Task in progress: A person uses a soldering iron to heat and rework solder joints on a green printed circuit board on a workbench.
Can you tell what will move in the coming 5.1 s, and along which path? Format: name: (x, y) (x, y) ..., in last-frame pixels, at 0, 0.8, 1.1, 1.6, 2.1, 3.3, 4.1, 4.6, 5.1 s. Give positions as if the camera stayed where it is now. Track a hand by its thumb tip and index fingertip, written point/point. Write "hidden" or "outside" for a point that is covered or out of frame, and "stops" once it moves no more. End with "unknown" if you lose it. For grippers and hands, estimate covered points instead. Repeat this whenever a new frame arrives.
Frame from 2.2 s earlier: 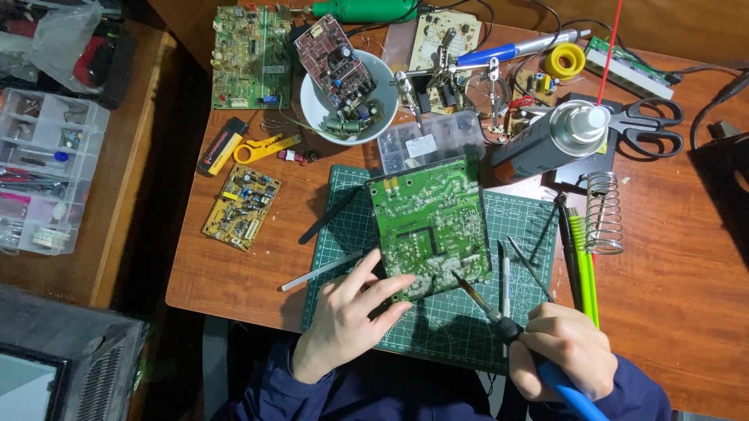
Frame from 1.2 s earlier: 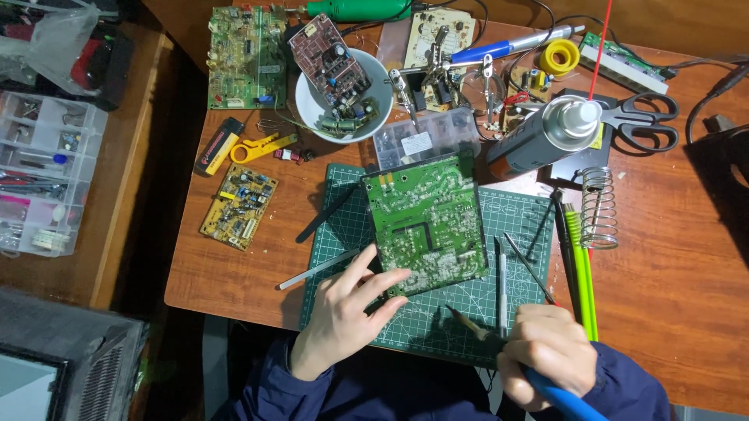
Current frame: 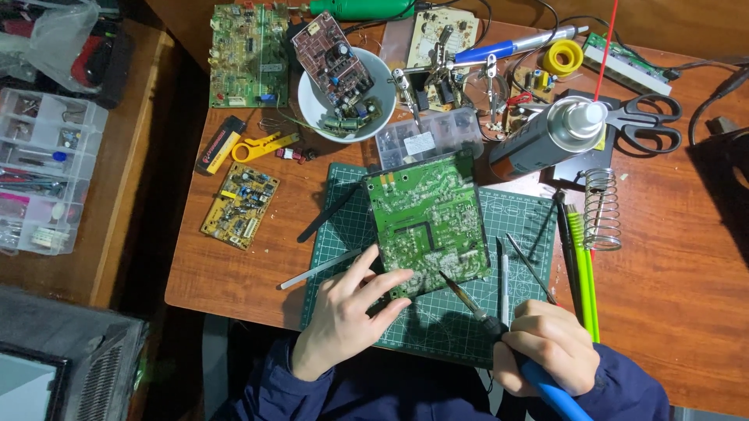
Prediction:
blue-handled soldering iron: (517, 351) (503, 343) (503, 342) (500, 342) stops
right hand: (495, 336)/(502, 338) (478, 327)/(486, 322) (476, 329)/(485, 324) (475, 332)/(483, 327) (474, 334)/(483, 331) (471, 341)/(479, 336) stops

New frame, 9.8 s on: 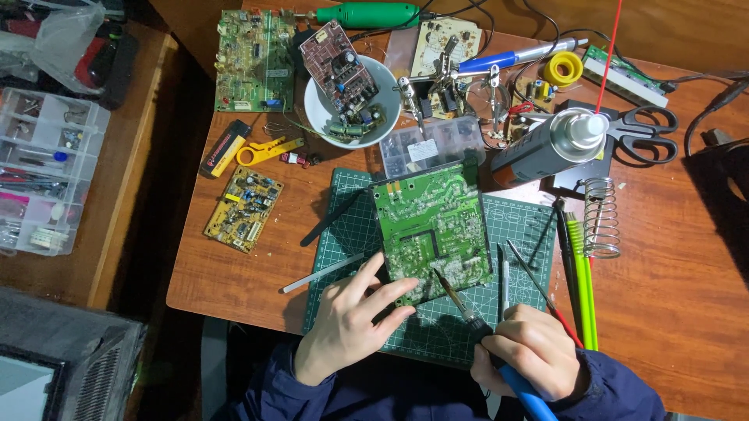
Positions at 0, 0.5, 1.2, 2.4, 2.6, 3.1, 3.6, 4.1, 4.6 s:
blue-handled soldering iron: (495, 347) (497, 347) (517, 346) stops
right hand: (473, 344)/(481, 339) (477, 346)/(483, 341) (495, 334)/(504, 333) stops

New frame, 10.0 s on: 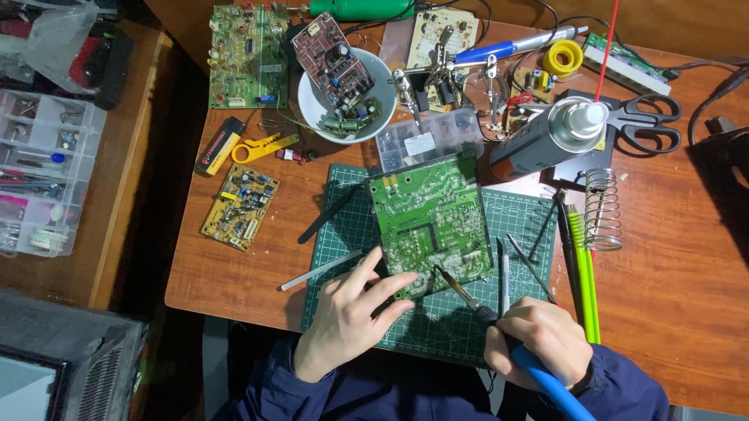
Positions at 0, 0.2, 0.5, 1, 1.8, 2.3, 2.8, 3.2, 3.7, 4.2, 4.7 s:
blue-handled soldering iron: (515, 344) (517, 345) (520, 346) (517, 350) (518, 348) (521, 349) (518, 346) (516, 346) (518, 346) (526, 349) (537, 343)
right hand: (489, 325)/(498, 329) (492, 329)/(500, 330) (493, 328)/(502, 330) (494, 326)/(502, 336) (493, 330)/(504, 334) (497, 329)/(508, 335) (493, 327)/(504, 331) (492, 326)/(502, 330) (491, 332)/(503, 333) (509, 329)/(516, 334) (524, 334)/(534, 324)

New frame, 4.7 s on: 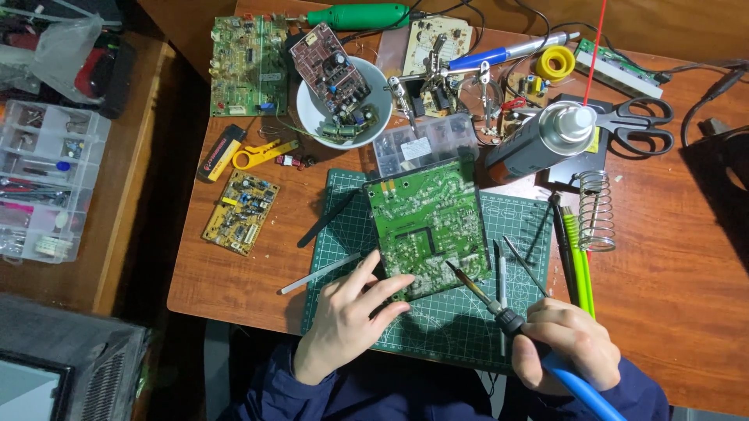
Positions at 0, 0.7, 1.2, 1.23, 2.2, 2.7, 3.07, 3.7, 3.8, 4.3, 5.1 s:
right hand: (519, 334)/(529, 324) (491, 327)/(498, 319) (496, 322)/(506, 316) (497, 322)/(507, 314) (516, 325)/(530, 307) (510, 322)/(523, 314) (513, 322)/(527, 312) (513, 321)/(530, 308) (512, 320)/(529, 310) (513, 315)/(529, 310) (509, 317)/(523, 311)

